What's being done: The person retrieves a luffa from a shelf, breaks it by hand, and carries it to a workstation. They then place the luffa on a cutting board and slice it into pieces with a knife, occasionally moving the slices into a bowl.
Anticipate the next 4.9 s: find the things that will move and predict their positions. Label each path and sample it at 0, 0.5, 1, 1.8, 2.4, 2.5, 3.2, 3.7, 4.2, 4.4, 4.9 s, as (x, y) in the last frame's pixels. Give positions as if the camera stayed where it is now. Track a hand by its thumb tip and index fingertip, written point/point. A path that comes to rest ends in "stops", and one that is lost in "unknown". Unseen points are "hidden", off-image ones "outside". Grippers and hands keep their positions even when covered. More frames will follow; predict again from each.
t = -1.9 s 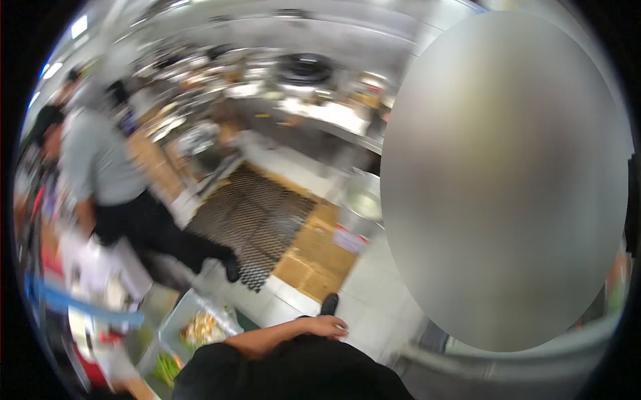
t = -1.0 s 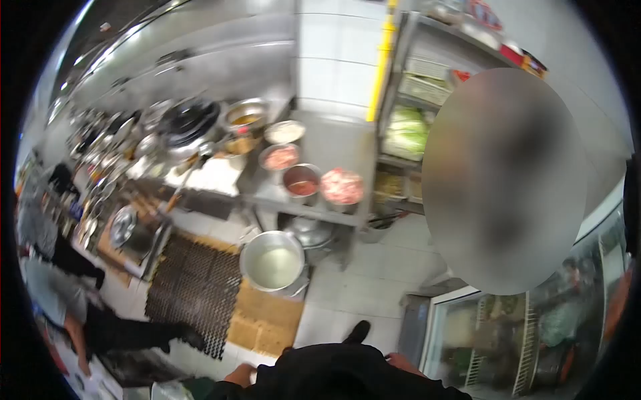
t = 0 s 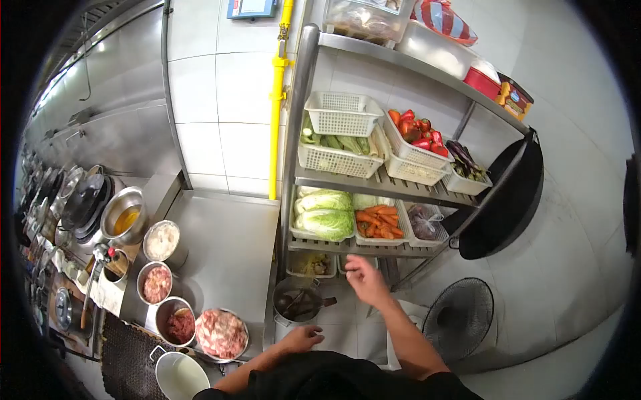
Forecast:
small white plastic basket: (344, 114) (344, 114) (388, 93) (391, 99) (390, 125) (390, 125) hidden hidden hidden hidden hidden
green ridged luffa: hidden hidden (339, 110) (345, 102) (327, 202) (327, 228) outside outside hidden hidden hidden
left hand: (322, 338)/(319, 330) (335, 251)/(331, 245) (339, 149)/(335, 144) (329, 116)/(315, 114) (332, 269)/(312, 258) (330, 297)/(312, 289) outside outside unknown
right hand: (348, 275)/(349, 257) (369, 126)/(386, 108) (412, 98)/(415, 100) (407, 106)/(412, 104) (375, 186)/(364, 180) (344, 241)/(324, 233) outside outside unknown

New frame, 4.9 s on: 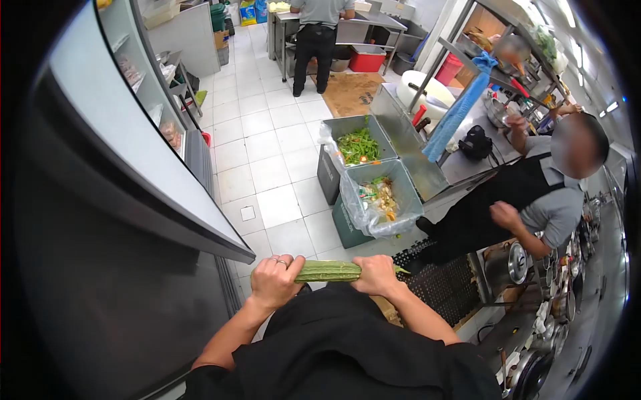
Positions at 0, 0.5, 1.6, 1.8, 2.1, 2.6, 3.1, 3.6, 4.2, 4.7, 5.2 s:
green ridged luffa: (327, 271) (298, 147) (274, 47) (287, 47) (308, 46) (363, 42) (403, 56) (428, 53) (401, 66) (430, 65) (453, 66)
left hand: (300, 272)/(298, 264) (296, 164)/(288, 151) (271, 52)/(273, 54) (282, 52)/(284, 54) (302, 50)/(303, 51) (357, 44)/(358, 46) (396, 54)/(398, 59) (419, 51)/(422, 55) (401, 67)/(398, 66) (423, 71)/(420, 70) (451, 68)/(449, 67)
right hand: (351, 277)/(356, 269) (321, 146)/(321, 141) (317, 82)/(324, 84) (323, 77)/(330, 80) (346, 72)/(351, 75) (401, 62)/(406, 62) (413, 72)/(415, 75) (421, 51)/(425, 57) (454, 66)/(455, 70) (473, 69)/(473, 71) (496, 69)/(499, 71)

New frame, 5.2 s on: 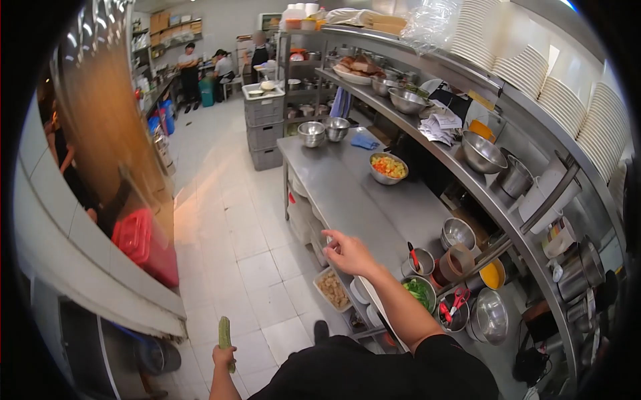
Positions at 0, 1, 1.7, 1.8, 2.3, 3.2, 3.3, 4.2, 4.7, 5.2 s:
green ridged luffa: (225, 342) hidden (243, 257) (241, 263) (251, 271) outside outside (493, 398) (508, 384) outside
small steel bowl: (408, 101) (408, 101) (400, 110) (395, 121) (406, 247) outside outside outside outside outside
peeled luffa chunks: hidden (401, 92) (393, 105) (388, 115) (400, 244) outside outside outside outside outside
left hand: (236, 349)/(230, 352) (272, 235)/(264, 236) (257, 254)/(248, 253) (249, 264)/(240, 263) (247, 280)/(242, 274) outside/(399, 399) outside outside (506, 395)/(502, 388) outside
right hand: (327, 251)/(325, 233) (394, 106)/(416, 92) (387, 123)/(391, 119) (381, 137)/(386, 131) (383, 271)/(393, 267) outside outside outside unknown

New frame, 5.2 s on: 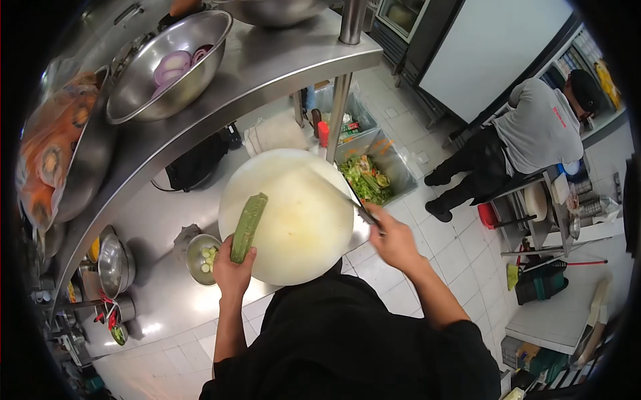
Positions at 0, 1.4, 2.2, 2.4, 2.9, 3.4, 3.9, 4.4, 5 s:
green ridged luffa: (246, 229) (263, 222) (263, 222) (268, 221) (267, 222) (267, 219) (259, 227) (258, 228) (253, 240)
cleaver with dark wooden handle: (346, 197) (314, 125) stops
red-handled chef's knife: (324, 133) (322, 137) (376, 204) (334, 208) (292, 213) (309, 222) (258, 227) (253, 226) (261, 222)
left hand: (251, 250)/(232, 235) (260, 244)/(244, 225) (259, 240)/(244, 228) (262, 240)/(248, 228) (262, 240)/(249, 227) (263, 239)/(248, 225) (253, 251)/(238, 237) stops
right hand: (371, 228)/(370, 206) (313, 131)/(325, 135) (433, 235)/(430, 228) (367, 253)/(370, 246) (330, 261)/(320, 232) (343, 266)/(340, 236) (305, 270)/(288, 244) (300, 270)/(278, 239) (300, 262)/(284, 232)

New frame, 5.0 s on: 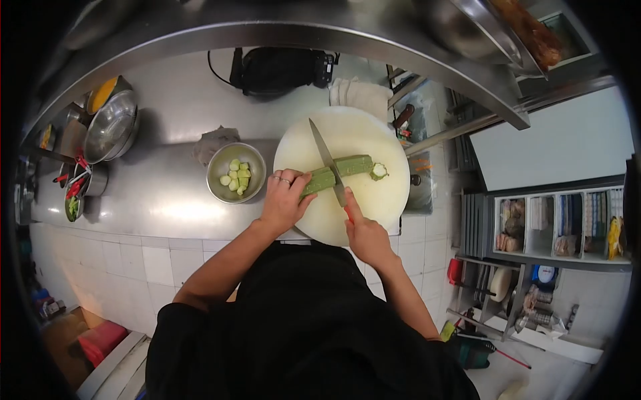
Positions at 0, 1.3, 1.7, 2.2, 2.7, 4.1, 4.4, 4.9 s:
green ridged luffa: (314, 181) (333, 193) (334, 210) stops
small steel bowl: (236, 173) (236, 173) (236, 173) (236, 173) (234, 162) (228, 184) stops
peeled luffa chunks: (236, 177) (236, 177) (236, 177) (236, 177) (235, 167) (337, 155) (337, 155) (339, 149)
red-handled chef's knife: (333, 170) (367, 205) (364, 207) (360, 208) (363, 207) (369, 209) (375, 206) (380, 207)
left hand: (311, 194)/(307, 172) (337, 206)/(333, 177) (340, 223)/(341, 195) (339, 218)/(329, 193) (227, 185)/(228, 181) (234, 208)/(218, 208) (309, 205)/(298, 175) (338, 163)/(318, 133)
right hand: (349, 226)/(353, 192) (390, 248)/(391, 219) (382, 253)/(385, 234) (380, 251)/(382, 237) (380, 249)/(382, 236) (386, 254)/(388, 238) (388, 251)/(391, 236) (392, 256)/(395, 239)

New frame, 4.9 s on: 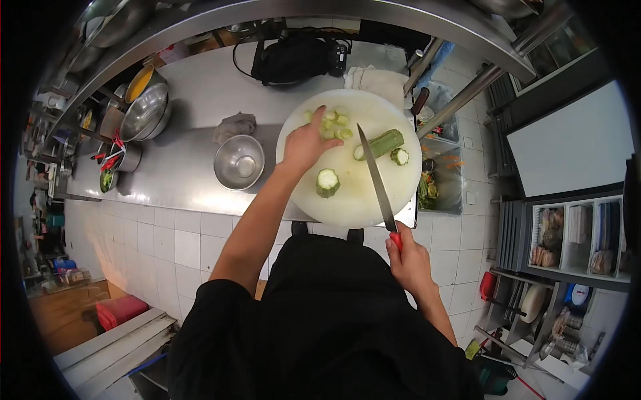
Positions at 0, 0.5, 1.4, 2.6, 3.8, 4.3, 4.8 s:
green ridged luffa: (327, 182) (330, 186) (331, 185) (326, 184) (320, 183) (321, 182) (315, 177)
red-handled chef's knife: (379, 185) (359, 180) (353, 189) (365, 202) (359, 199) (351, 191) (365, 191)
left hand: (337, 140)/(318, 111) (336, 193)/(330, 172) (339, 191)/(333, 176) (336, 191)/(333, 175) (332, 188)/(327, 174) (329, 188)/(325, 175) (319, 188)/(318, 170)
right hand: (390, 242)/(395, 223) (389, 240)/(392, 217) (389, 241)/(394, 231) (408, 257)/(415, 255) (402, 256)/(410, 249) (389, 237)/(396, 229) (391, 242)/(399, 238)

